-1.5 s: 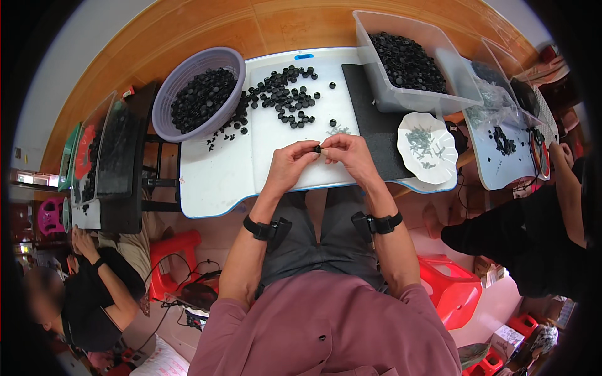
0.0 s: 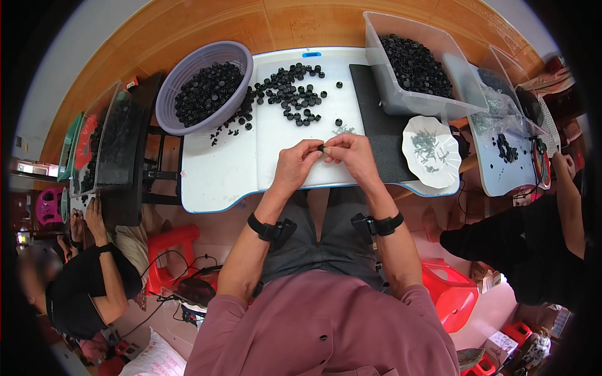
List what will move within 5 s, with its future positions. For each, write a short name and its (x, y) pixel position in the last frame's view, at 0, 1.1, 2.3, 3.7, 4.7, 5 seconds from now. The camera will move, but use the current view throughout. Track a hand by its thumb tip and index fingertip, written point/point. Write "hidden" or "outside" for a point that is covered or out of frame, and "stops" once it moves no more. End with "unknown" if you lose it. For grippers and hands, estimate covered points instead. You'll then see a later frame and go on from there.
black round plastic cap: hidden hidden (315, 118) (319, 140) stops
left hand: (319, 153)/(319, 143) (319, 148)/(318, 140) (314, 124)/(314, 113) (325, 145)/(322, 135) stops
right hand: (327, 150)/(325, 146) (332, 142)/(326, 139) (350, 160)/(349, 156) (350, 138)/(350, 135) (328, 141)/(329, 137) (327, 142)/(328, 138)

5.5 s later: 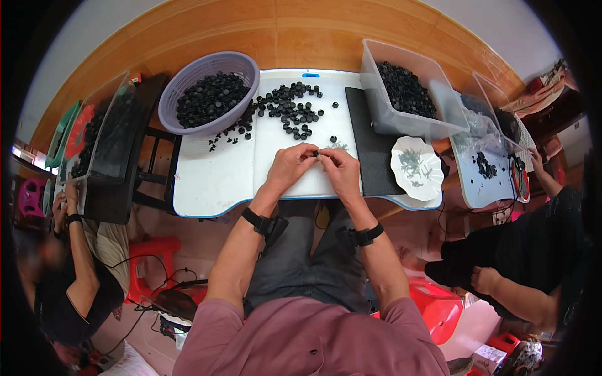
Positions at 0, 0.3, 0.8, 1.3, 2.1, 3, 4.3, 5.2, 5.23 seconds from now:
small black plastic insert: hidden hidden hidden hidden (281, 123) (309, 152) (313, 153) stops
left hand: (315, 159)/(316, 148) (317, 158)/(318, 147) (311, 154)/(310, 143) (283, 142)/(283, 132) (279, 130)/(284, 122) (305, 156)/(306, 149) (309, 156)/(312, 150) (313, 161)/(313, 153) (312, 161)/(313, 153)

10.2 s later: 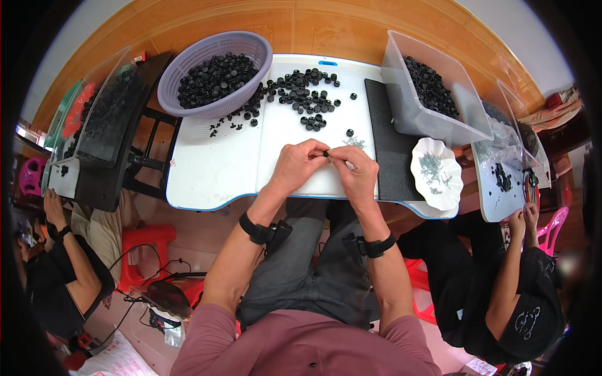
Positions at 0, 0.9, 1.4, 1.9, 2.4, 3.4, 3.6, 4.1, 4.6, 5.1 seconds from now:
small black plastic insert: hidden hidden hidden hidden (310, 120) (326, 141) (327, 146) stops
left hand: (326, 159)/(326, 148) (322, 151)/(320, 144) (254, 92)/(250, 81) (298, 113)/(302, 105) (305, 126)/(304, 116) (326, 147)/(326, 138) (327, 151)/(327, 141) stops
right hand: (335, 156)/(333, 151) (361, 145)/(364, 139) (353, 146)/(354, 142) (355, 146)/(354, 141) (369, 141)/(368, 137) (366, 150)/(364, 146) (348, 150)/(349, 144) (338, 153)/(339, 144) (336, 150)/(337, 146) (332, 152)/(332, 151)

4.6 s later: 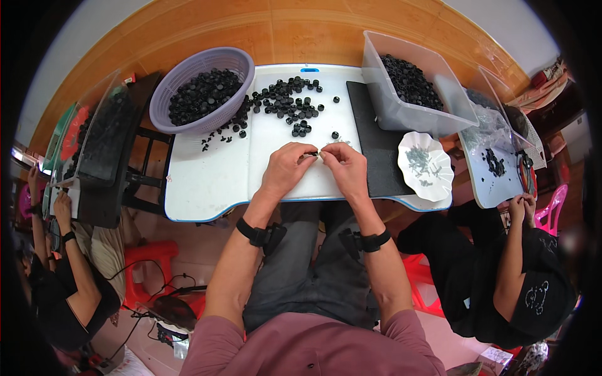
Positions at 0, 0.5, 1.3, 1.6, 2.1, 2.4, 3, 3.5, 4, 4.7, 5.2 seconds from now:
black round plastic cap: (335, 134) (335, 134) (335, 134) (335, 134) (335, 134) (334, 133) (307, 150) (307, 151) (309, 154) stops
small black plastic insert: (313, 154) (313, 155) (316, 152) (317, 153) (328, 150) (349, 141) (332, 144) (323, 149) (318, 153) hidden hidden
left hand: (313, 158)/(313, 150) (312, 158)/(313, 148) (315, 157)/(314, 148) (316, 159)/(314, 150) (315, 155)/(317, 146) (333, 137)/(333, 127) (306, 156)/(307, 146) (309, 158)/(307, 145) stops
right hand: (323, 154)/(324, 150) (319, 156)/(319, 155) (321, 153)/(319, 148) (322, 156)/(320, 149) (326, 154)/(325, 147) (349, 145)/(352, 138) (336, 148)/(337, 140) (327, 153)/(327, 144) (323, 155)/(322, 148) stops

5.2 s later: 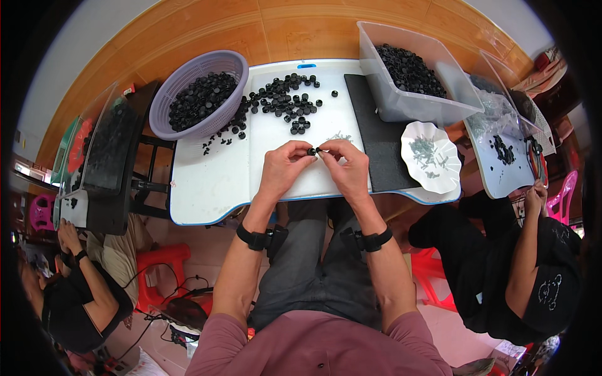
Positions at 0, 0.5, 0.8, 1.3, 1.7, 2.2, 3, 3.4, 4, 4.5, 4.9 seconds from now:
left hand: (313, 159)/(309, 147) (314, 158)/(310, 148) (313, 159)/(311, 148) (313, 159)/(311, 148) (313, 160)/(312, 149) (308, 159)/(309, 149) (312, 154)/(310, 148) (284, 139)/(283, 131) (276, 122)/(278, 111) (293, 121)/(279, 102) (283, 129)/(274, 109)
right hand: (324, 152)/(323, 146) (320, 154)/(320, 148) (320, 154)/(320, 149) (322, 153)/(320, 148) (321, 155)/(319, 152) (317, 157)/(309, 147) (335, 145)/(337, 133) (336, 147)/(336, 139) stops

